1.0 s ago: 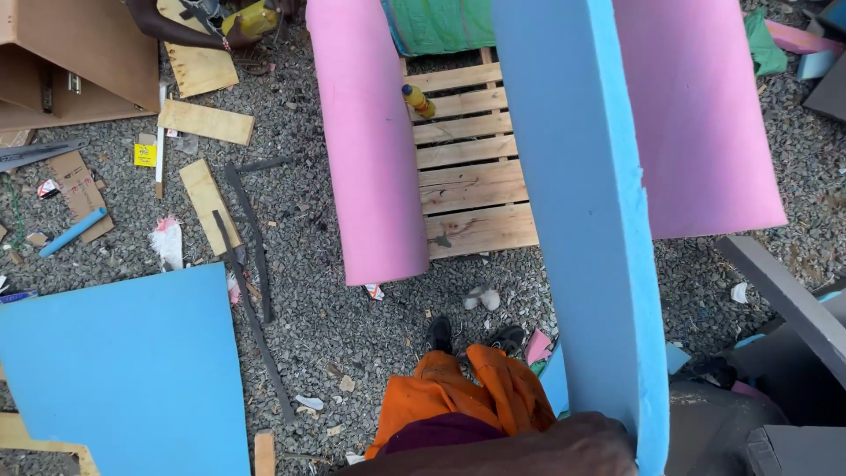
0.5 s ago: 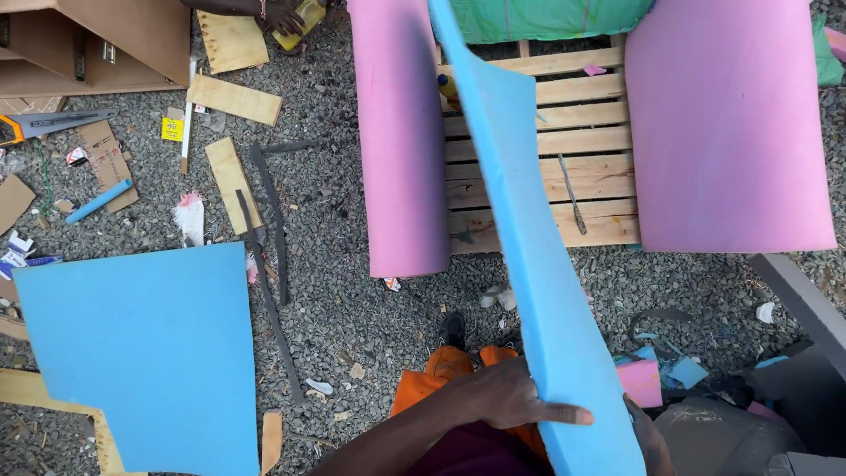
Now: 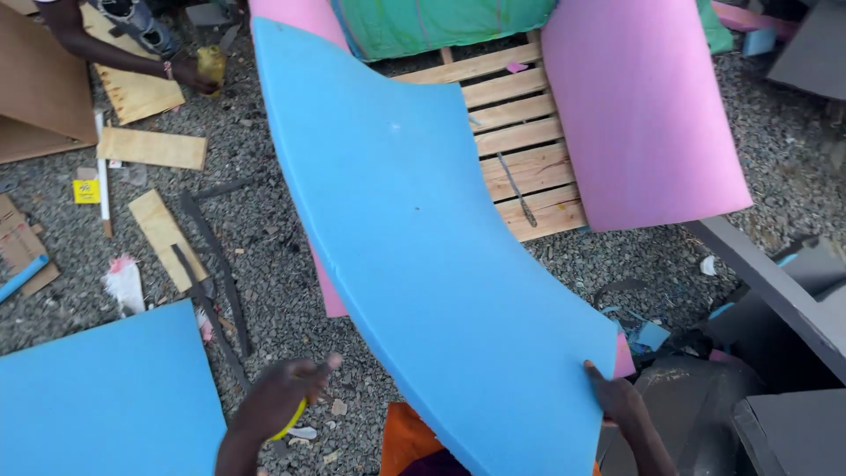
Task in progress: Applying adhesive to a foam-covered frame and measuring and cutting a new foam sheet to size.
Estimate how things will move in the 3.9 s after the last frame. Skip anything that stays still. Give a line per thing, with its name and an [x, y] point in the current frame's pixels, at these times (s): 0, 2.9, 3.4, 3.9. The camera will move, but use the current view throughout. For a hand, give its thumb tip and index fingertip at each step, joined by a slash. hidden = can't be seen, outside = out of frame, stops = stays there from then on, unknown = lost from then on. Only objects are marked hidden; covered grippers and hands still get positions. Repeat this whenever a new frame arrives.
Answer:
yellow adhesive bottle with blue cap: hidden [495, 32] [603, 238] [662, 332]
yellow tape measure: [291, 418] [581, 203] stops
right hand: [590, 369]/[606, 394] [467, 17]/[472, 9] [601, 238]/[595, 229] [644, 348]/[648, 337]

